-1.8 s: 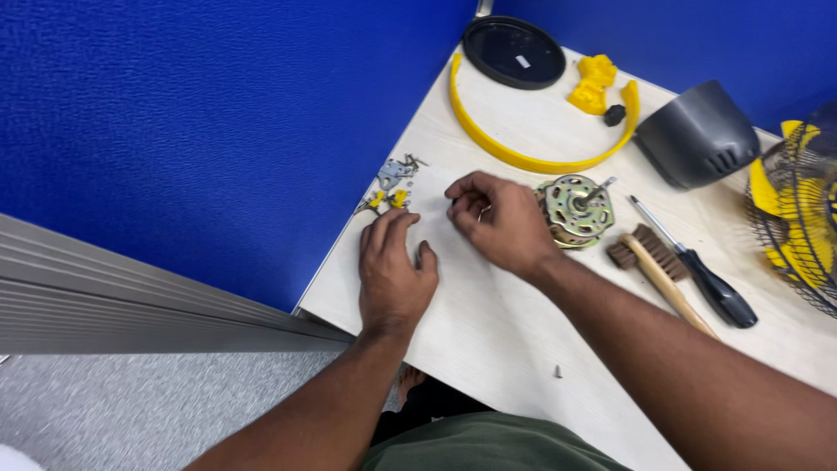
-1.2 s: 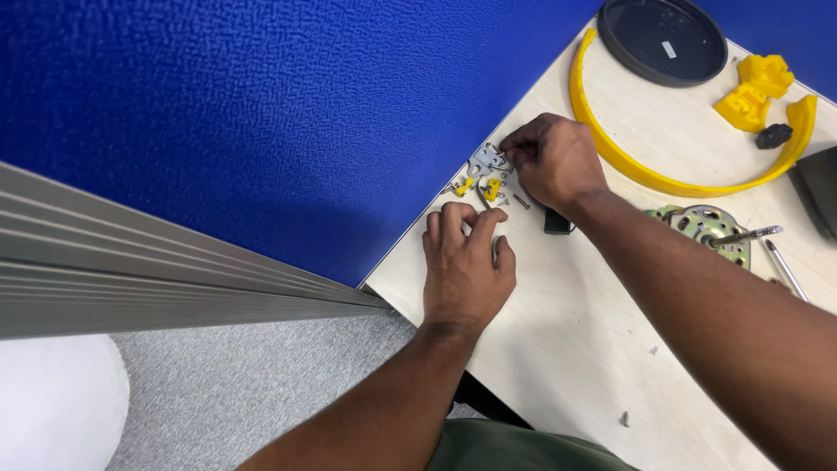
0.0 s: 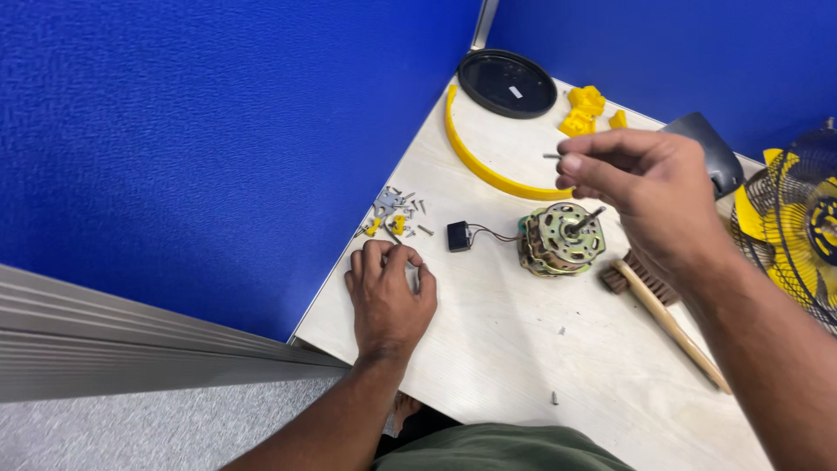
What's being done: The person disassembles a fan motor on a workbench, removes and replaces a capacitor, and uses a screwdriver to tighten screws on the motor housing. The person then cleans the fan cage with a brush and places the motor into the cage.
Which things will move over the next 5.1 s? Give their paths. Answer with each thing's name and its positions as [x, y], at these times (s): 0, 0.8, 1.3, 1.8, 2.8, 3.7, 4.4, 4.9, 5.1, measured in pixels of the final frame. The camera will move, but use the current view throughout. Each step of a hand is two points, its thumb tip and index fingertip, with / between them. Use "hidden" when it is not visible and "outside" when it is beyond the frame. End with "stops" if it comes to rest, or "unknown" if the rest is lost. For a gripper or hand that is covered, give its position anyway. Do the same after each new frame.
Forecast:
metal fan motor: [562, 239] [562, 239] [562, 239] [562, 239] [562, 239] [578, 252] [576, 251] [565, 245] [565, 245]
small metal screw: [552, 156] [544, 267] [540, 262] [552, 252] [578, 228] [581, 282] [563, 283] hidden hidden
left hand: [420, 272]/[413, 268] [423, 276]/[416, 269] [419, 278]/[415, 270] [424, 264]/[417, 236] [531, 284]/[520, 227] [558, 284]/[581, 220] [557, 282]/[577, 229] [500, 270]/[509, 205] [437, 286]/[406, 224]
right hand: [571, 171]/[564, 155] [551, 281]/[549, 264] [553, 284]/[551, 266] [464, 251]/[456, 235] [579, 233]/[586, 225] [586, 290]/[592, 276] [576, 321]/[569, 294] [560, 316]/[552, 305] [523, 312]/[512, 303]

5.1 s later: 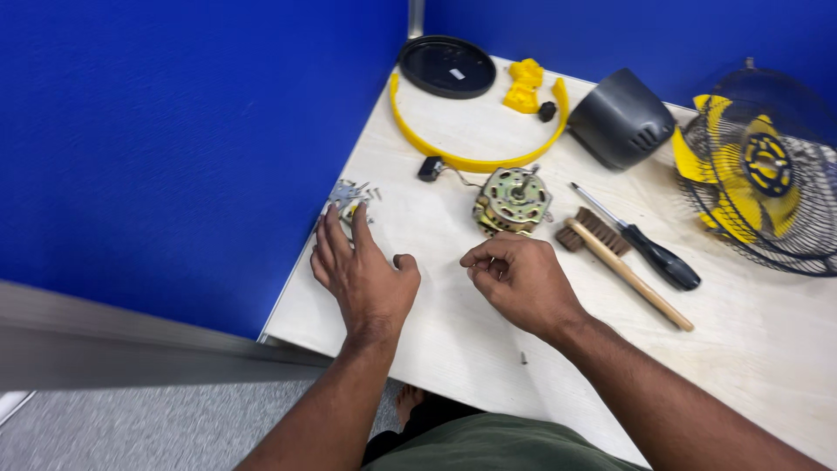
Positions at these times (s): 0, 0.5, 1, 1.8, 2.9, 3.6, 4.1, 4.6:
metal fan motor: [511, 201] [511, 201] [511, 201] [511, 201] [528, 212] [519, 207] [529, 206] [521, 202]
small metal screw: hidden [323, 227] [328, 247] [361, 244] [574, 235] [536, 235] [535, 235] hidden
left hand: [396, 263]/[357, 209] [359, 268]/[310, 234] [337, 263]/[323, 248] [359, 262]/[362, 264] [513, 245]/[521, 169] [487, 235]/[491, 184] [535, 244]/[511, 164] [512, 245]/[482, 175]
right hand: [478, 273]/[468, 267] [403, 253]/[398, 230] [387, 259]/[384, 217] [377, 262]/[364, 235] [579, 239]/[582, 228] [544, 242]/[544, 234] [531, 248]/[532, 237] [507, 272]/[506, 232]

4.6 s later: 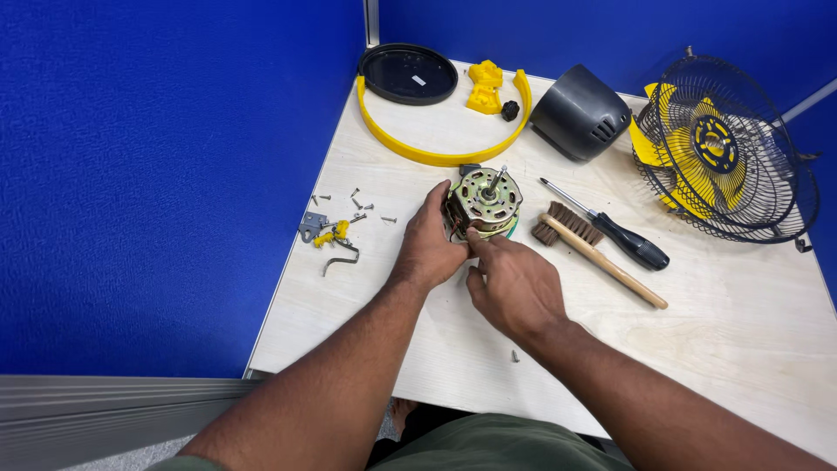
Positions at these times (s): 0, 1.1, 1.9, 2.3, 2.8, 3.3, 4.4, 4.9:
small metal screw: hidden [356, 226] [366, 241] [398, 271] [525, 279] [533, 218] hidden hidden
left hand: [480, 246]/[442, 179] [388, 299]/[366, 254] [390, 288]/[358, 248] [402, 279]/[394, 271] [513, 269]/[469, 193] [503, 244]/[488, 168] [494, 248]/[487, 172] [488, 246]/[479, 166]
right hand: [478, 274]/[473, 234] [369, 234]/[363, 226] [377, 245]/[371, 239] [404, 269]/[404, 280] [524, 286]/[525, 278] [541, 221]/[544, 211] [503, 275]/[507, 225] [500, 266]/[510, 238]

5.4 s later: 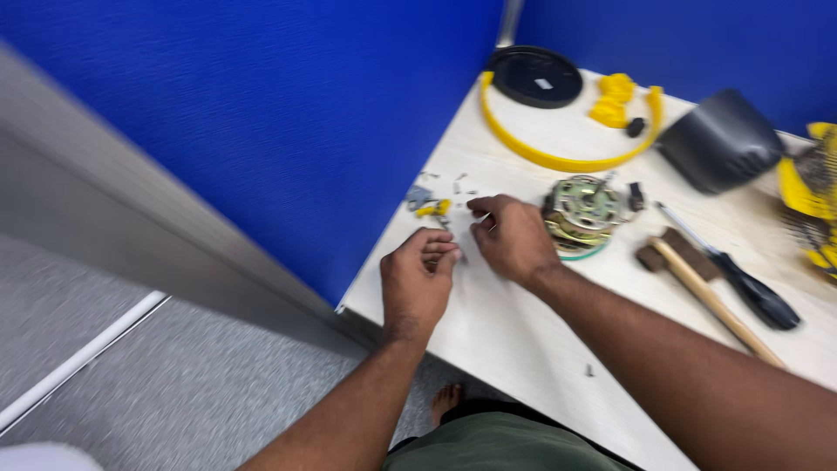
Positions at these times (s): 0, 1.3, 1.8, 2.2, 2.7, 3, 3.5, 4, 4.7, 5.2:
small metal nut: hidden [527, 239] [527, 262] [534, 252] [534, 248] hidden hidden hidden hidden hidden
left hand: [456, 254]/[450, 237] [523, 236]/[529, 236] [533, 252]/[527, 250] [534, 245]/[525, 242] [533, 242]/[529, 235] [534, 235]/[533, 231] [549, 227]/[537, 231] [545, 227]/[539, 230] [544, 226]/[536, 233] [540, 247]/[538, 241]
right hand: [477, 228]/[473, 207] [538, 243]/[537, 233] [584, 278]/[581, 269] [589, 274]/[586, 267] [606, 279]/[601, 276] [608, 289]/[602, 284] [661, 282]/[658, 271] [589, 251]/[614, 198] [593, 256]/[612, 204] [576, 261]/[626, 199]

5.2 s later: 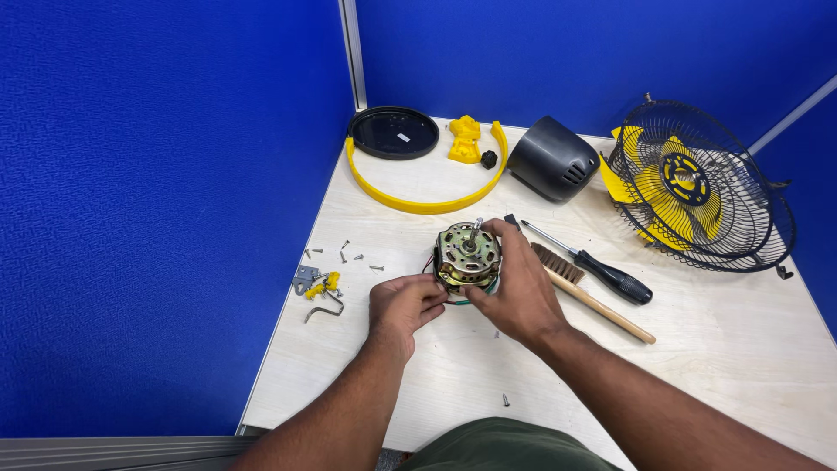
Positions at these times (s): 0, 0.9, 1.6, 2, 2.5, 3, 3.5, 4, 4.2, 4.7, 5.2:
black-handled screwdriver: [592, 266] [592, 266] [592, 266] [593, 267] [633, 221] [520, 229] [496, 249] [456, 258] [444, 256] [440, 248] [438, 252]
left hand: [437, 285]/[435, 279] [434, 270]/[435, 274] [439, 268]/[438, 273] [440, 272]/[438, 277] [440, 264]/[438, 272] [454, 257]/[441, 278] stops
right hand: [467, 292]/[489, 225] [473, 294]/[492, 228] [503, 294]/[510, 233] [618, 296]/[619, 268] [646, 219]/[665, 182] [540, 223]/[553, 168] [509, 238]/[516, 184] [462, 217]/[452, 165] [466, 216]/[452, 164] [464, 200]/[455, 166] [477, 191]/[466, 142]

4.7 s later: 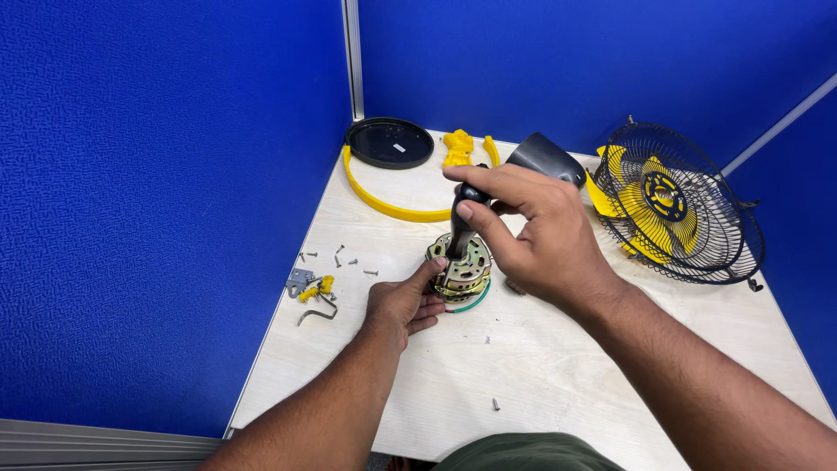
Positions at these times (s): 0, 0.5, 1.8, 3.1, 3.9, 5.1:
right hand: [461, 207]/[453, 175] [474, 197]/[464, 152] [460, 218]/[452, 166] [466, 208]/[452, 159] [457, 207]/[440, 174] [467, 226]/[456, 176]

